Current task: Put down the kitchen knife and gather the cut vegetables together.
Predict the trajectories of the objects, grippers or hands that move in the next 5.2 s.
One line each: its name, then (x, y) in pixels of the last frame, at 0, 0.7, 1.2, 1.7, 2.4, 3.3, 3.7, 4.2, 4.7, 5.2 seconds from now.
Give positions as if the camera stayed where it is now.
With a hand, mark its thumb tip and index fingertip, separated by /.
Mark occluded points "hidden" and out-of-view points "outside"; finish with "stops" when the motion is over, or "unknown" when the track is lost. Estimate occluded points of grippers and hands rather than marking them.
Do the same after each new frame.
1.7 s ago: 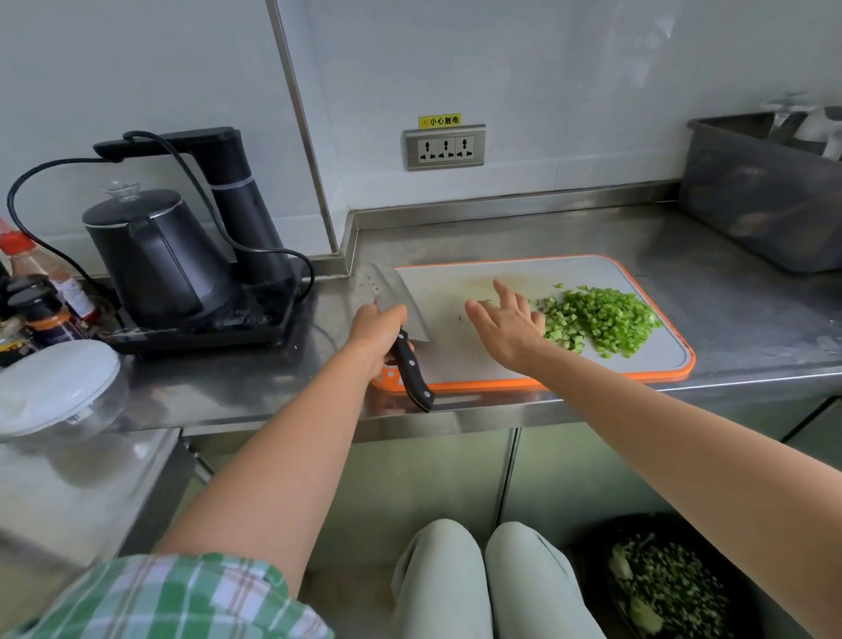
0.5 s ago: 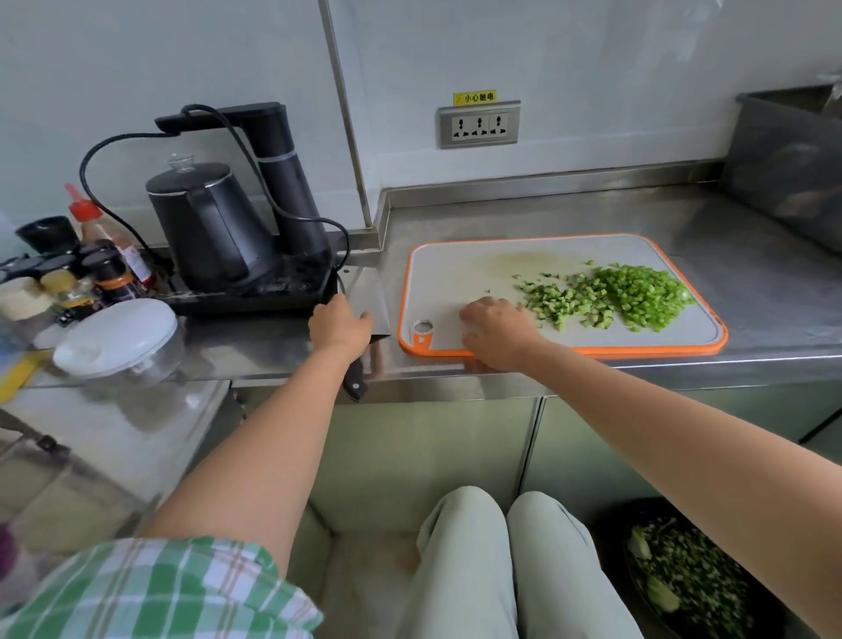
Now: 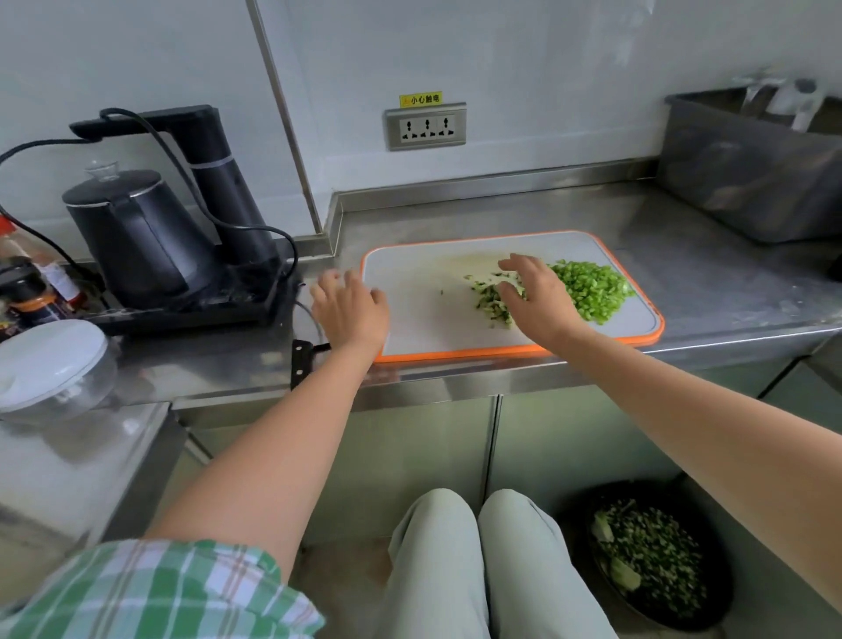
pile of diced dark-green cucumber: (497, 299) (497, 282) (489, 281) (500, 283) (502, 290) (488, 288) (484, 290) (490, 288) (465, 286) (479, 293)
left hand: (369, 288)/(355, 278) (454, 265)/(455, 283) (462, 269)/(462, 282) (474, 272)/(471, 273) (492, 284)/(477, 268) (472, 270)/(473, 271) (467, 267)/(474, 272) (460, 261)/(471, 272) (451, 257)/(467, 270) (453, 258)/(467, 267)
right hand: (503, 282)/(502, 263) (503, 270)/(512, 259) (493, 281)/(502, 275) (510, 265)/(506, 256) (539, 283)/(523, 278) (494, 270)/(500, 260) (492, 274)/(496, 271) (509, 256)/(507, 255) (479, 258)/(477, 272) (496, 261)/(502, 257)

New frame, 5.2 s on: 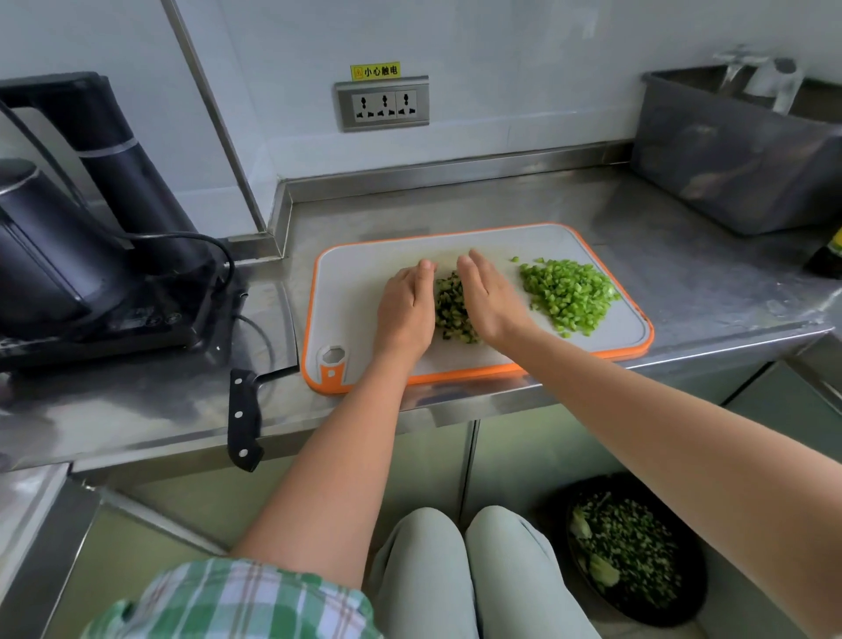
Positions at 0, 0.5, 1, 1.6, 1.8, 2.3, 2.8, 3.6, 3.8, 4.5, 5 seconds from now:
pile of diced dark-green cucumber: (453, 307) (457, 290) (457, 290) (457, 290) hidden hidden hidden (464, 306) stops
left hand: (421, 263)/(437, 270) (517, 332)/(520, 318) (535, 301)/(532, 294) (521, 292)/(516, 290) (486, 291)/(484, 287) (481, 284)/(480, 281) (495, 283)/(489, 277) (433, 284)/(437, 276) (424, 282)/(429, 264) (408, 280)/(431, 263) (419, 291)/(438, 279)
right hand: (470, 265)/(476, 258) (537, 263)/(516, 254) (570, 264)/(544, 256) (575, 268)/(549, 264) (562, 272)/(538, 270) (538, 285)/(530, 288) (529, 284)/(524, 286) (504, 304)/(507, 310) (503, 297)/(492, 280) (474, 270)/(457, 260) (476, 279)/(474, 262)

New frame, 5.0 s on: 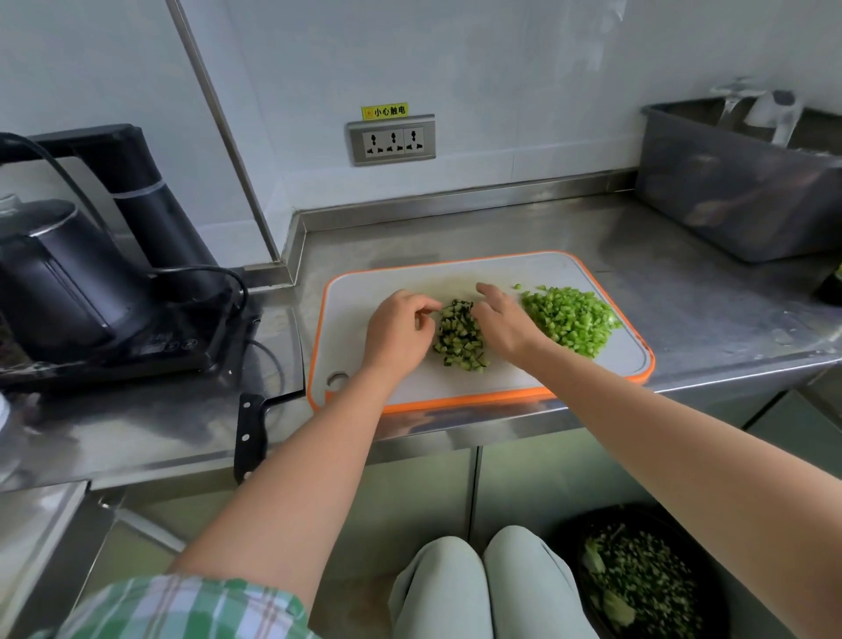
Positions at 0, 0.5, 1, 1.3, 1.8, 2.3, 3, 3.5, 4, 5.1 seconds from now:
pile of diced dark-green cucumber: (459, 333) (463, 330) (466, 325) (468, 322) (468, 324) (462, 325) (459, 323) (436, 330) stops
pile of chopped bright-green pepper: (572, 319) (572, 319) (572, 319) (572, 319) (572, 319) (572, 319) (572, 319) (552, 315) (560, 321) (568, 313)
left hand: (422, 318)/(441, 307) (470, 373)/(458, 356) (448, 342)/(447, 338) (478, 351)/(465, 344) (454, 324)/(451, 326) (427, 328)/(433, 321) (433, 337)/(427, 339) (507, 336)/(513, 318) (497, 324)/(495, 322) (520, 285)/(524, 274)
right hand: (477, 307)/(476, 290) (484, 357)/(484, 353) (503, 330)/(490, 328) (496, 332)/(498, 335) (500, 325)/(500, 312) (516, 327)/(508, 322) (495, 334)/(486, 314) (536, 321)/(529, 293) (543, 345)/(539, 292) (590, 256)/(562, 255)

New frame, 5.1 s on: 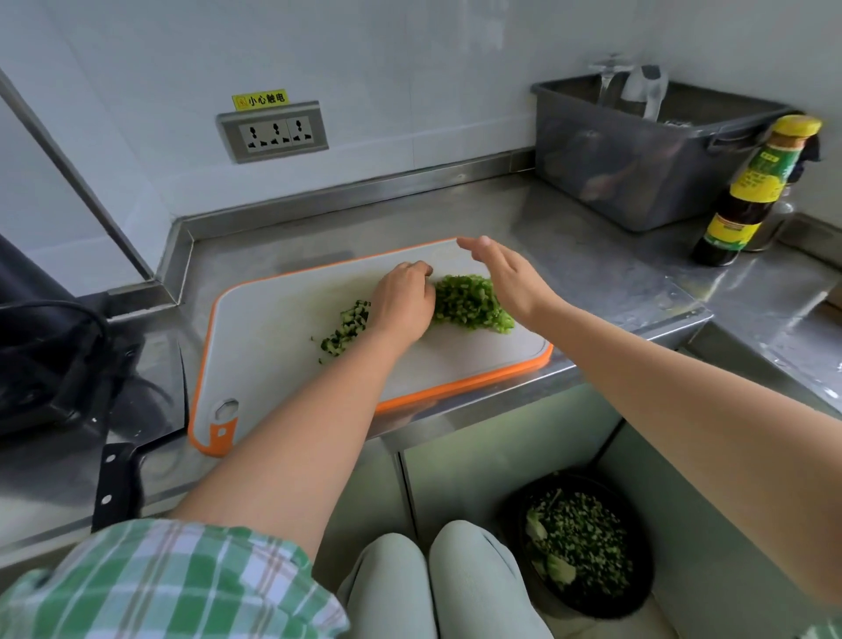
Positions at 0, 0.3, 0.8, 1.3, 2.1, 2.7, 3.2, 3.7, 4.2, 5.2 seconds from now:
left hand: (420, 279)/(425, 266) (423, 301)/(415, 289) (419, 305)/(418, 287) (427, 274)/(427, 261) (426, 314)/(427, 307) (419, 302)/(426, 297) (429, 300)/(437, 296) (429, 287)/(438, 288) (419, 281)/(428, 280) (460, 284)/(468, 280)
right hand: (481, 243)/(458, 244) (522, 253)/(503, 261) (501, 249)/(494, 252) (491, 242)/(479, 253) (483, 257)/(477, 259) (521, 230)/(496, 242) (499, 247)/(475, 256) (495, 240)/(474, 252) (492, 232)/(471, 244) (512, 209)/(485, 219)

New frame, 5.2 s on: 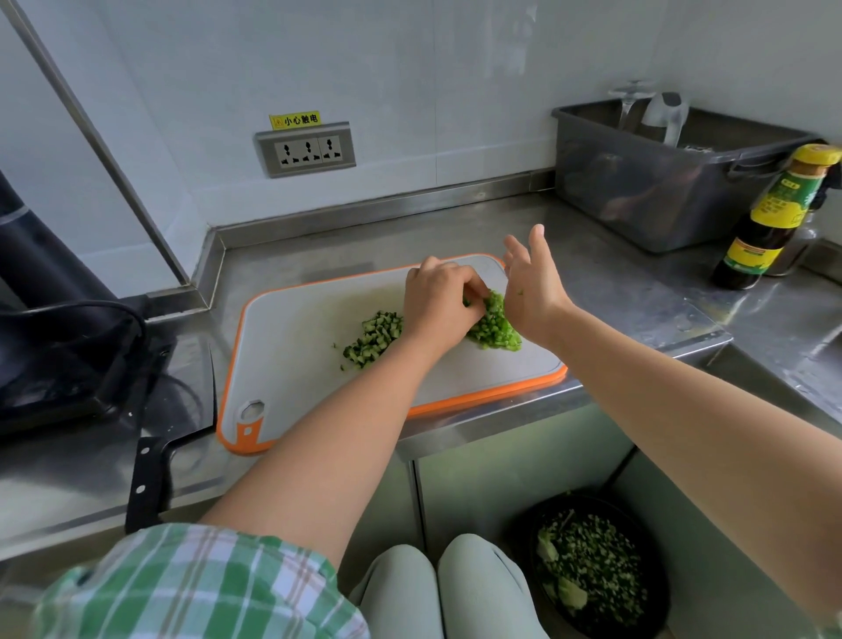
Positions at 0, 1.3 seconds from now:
left hand: (480, 298)/(487, 295) (474, 282)/(471, 288)
right hand: (532, 228)/(505, 237) (557, 230)/(506, 248)

